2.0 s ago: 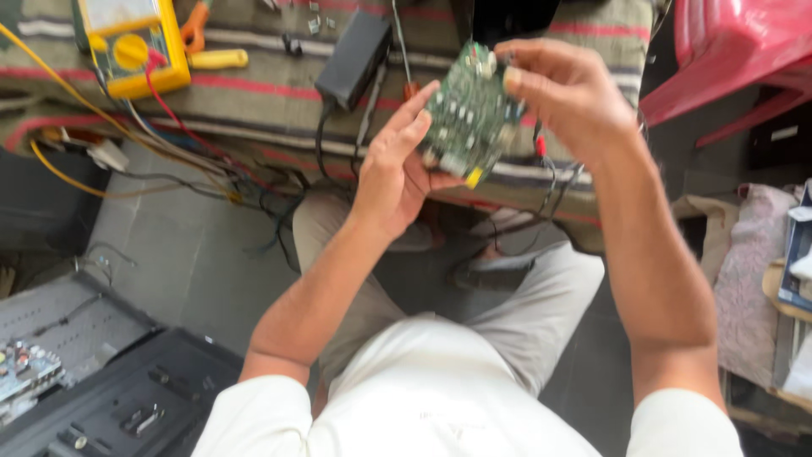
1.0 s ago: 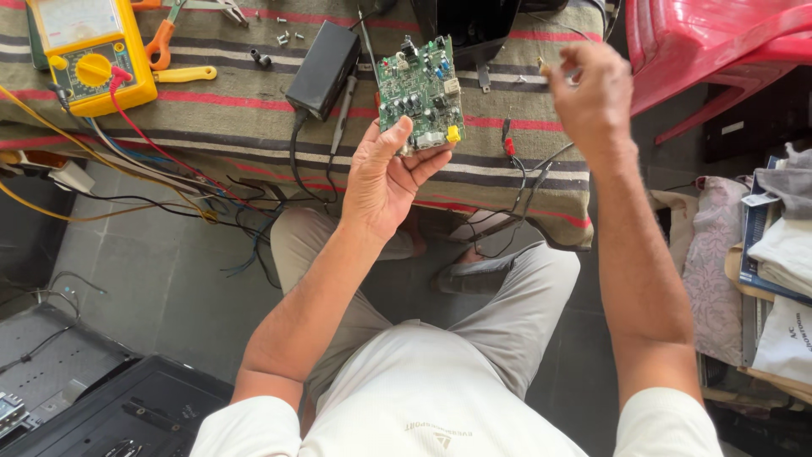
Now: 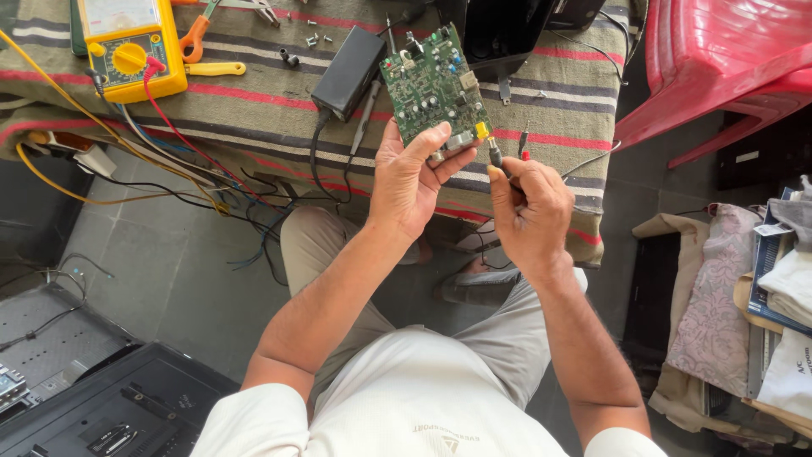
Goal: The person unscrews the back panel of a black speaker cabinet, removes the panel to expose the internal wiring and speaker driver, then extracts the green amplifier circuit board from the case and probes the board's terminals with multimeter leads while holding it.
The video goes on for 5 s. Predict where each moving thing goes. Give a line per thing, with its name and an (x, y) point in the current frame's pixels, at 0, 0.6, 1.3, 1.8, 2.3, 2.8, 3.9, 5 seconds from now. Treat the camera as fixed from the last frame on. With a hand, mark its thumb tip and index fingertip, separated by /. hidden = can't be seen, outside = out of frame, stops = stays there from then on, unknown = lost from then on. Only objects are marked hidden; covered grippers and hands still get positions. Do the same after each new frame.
green amplifier circuit board: (434, 94) (436, 97) (443, 108) (439, 110) (422, 132) (386, 134) (394, 154) (424, 153)
grey power cable with barrel plug: (497, 160) (494, 169) (488, 182) (480, 183) (469, 192) (435, 207) (359, 256) (372, 245)
left hand: (440, 130)/(428, 106) (450, 144)/(436, 116) (460, 157)/(441, 122) (455, 166)/(433, 137) (374, 133)/(361, 84) (333, 117)/(323, 78) (362, 114)/(377, 76) (415, 101)/(440, 67)
right hand: (493, 168)/(505, 161) (489, 175)/(500, 170) (485, 175)/(490, 142) (475, 176)/(483, 147) (464, 187)/(470, 161) (460, 221)/(465, 193) (453, 159)/(470, 136) (476, 162)/(492, 144)

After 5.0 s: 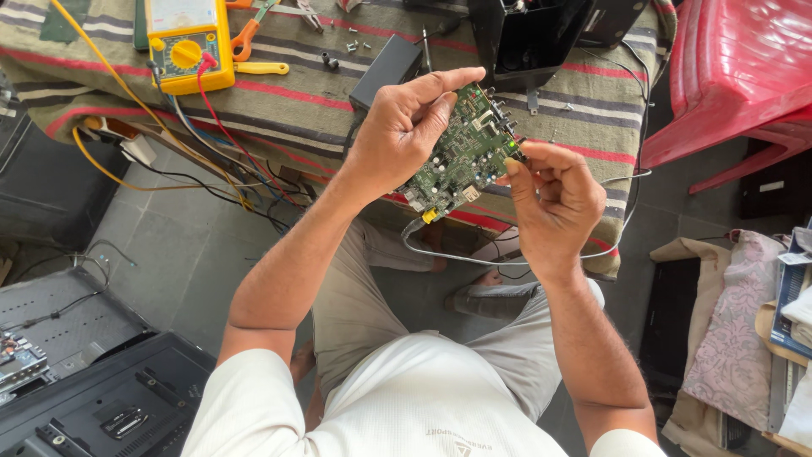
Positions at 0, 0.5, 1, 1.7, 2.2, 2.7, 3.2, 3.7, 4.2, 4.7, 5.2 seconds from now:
green amplifier circuit board: (459, 152) (464, 131) (503, 140) (533, 128) (546, 121) (562, 112) (544, 104) (544, 95) (539, 84) (549, 94) (553, 95)
grey power cable with barrel plug: (410, 230) (373, 164) (414, 117) (448, 108) (470, 101) (509, 58) (495, 47) (492, 33) (498, 21) (523, 23) (533, 22)
left hand: (455, 101)/(482, 70) (489, 87)/(501, 85) (557, 115)/(568, 94) (570, 85)/(575, 66) (511, 158)/(513, 150) (521, 177)/(523, 154) (509, 165)/(507, 149) (517, 169)/(516, 143) (506, 151)/(510, 132) (515, 155)/(521, 138) (515, 152)/(520, 131)
right hand: (509, 164)/(526, 147) (523, 165)/(529, 120) (504, 200)/(580, 109) (513, 169)/(602, 107) (512, 166)/(616, 114) (519, 163)/(625, 140) (509, 155)/(598, 136) (509, 155)/(610, 121) (567, 166)/(609, 118) (592, 140)/(603, 114) (593, 133)/(586, 126)

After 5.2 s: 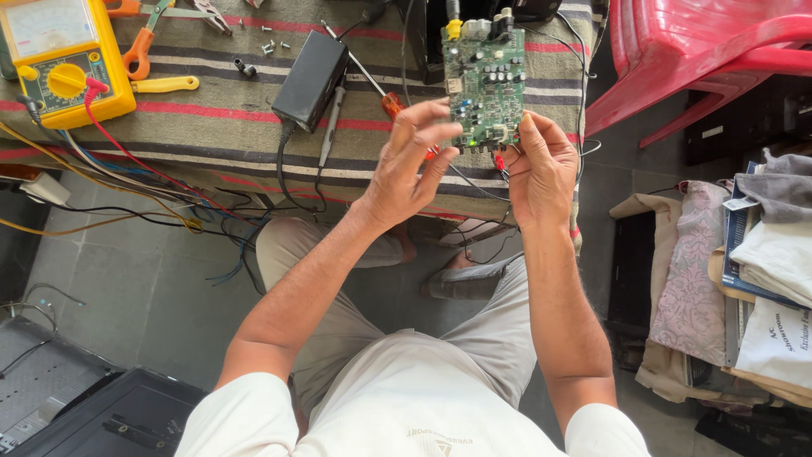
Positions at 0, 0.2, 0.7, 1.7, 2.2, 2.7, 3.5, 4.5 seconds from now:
green amplifier circuit board: (485, 84) (509, 77) (546, 68) (471, 108) (448, 118) (409, 145) (428, 126) (433, 108)
grey power cable with barrel plug: (453, 8) outside outside (420, 39) (400, 58) (365, 71) (362, 70) (359, 68)
orange-handled screwdriver: (387, 98) (387, 98) (389, 95) (355, 74) stops
left hand: (452, 151)/(453, 131) (441, 137)/(444, 109) (430, 155)/(430, 98) (423, 132)/(408, 72) (408, 139)/(393, 90) (371, 133)/(364, 98) (368, 98)/(375, 86) (374, 114)/(394, 76)
right hand: (529, 120)/(522, 114) (552, 113)/(544, 106) (589, 111)/(581, 103) (521, 134)/(518, 123) (494, 147)/(491, 137) (447, 183)/(444, 170) (481, 143)/(473, 134) (491, 108)/(481, 104)

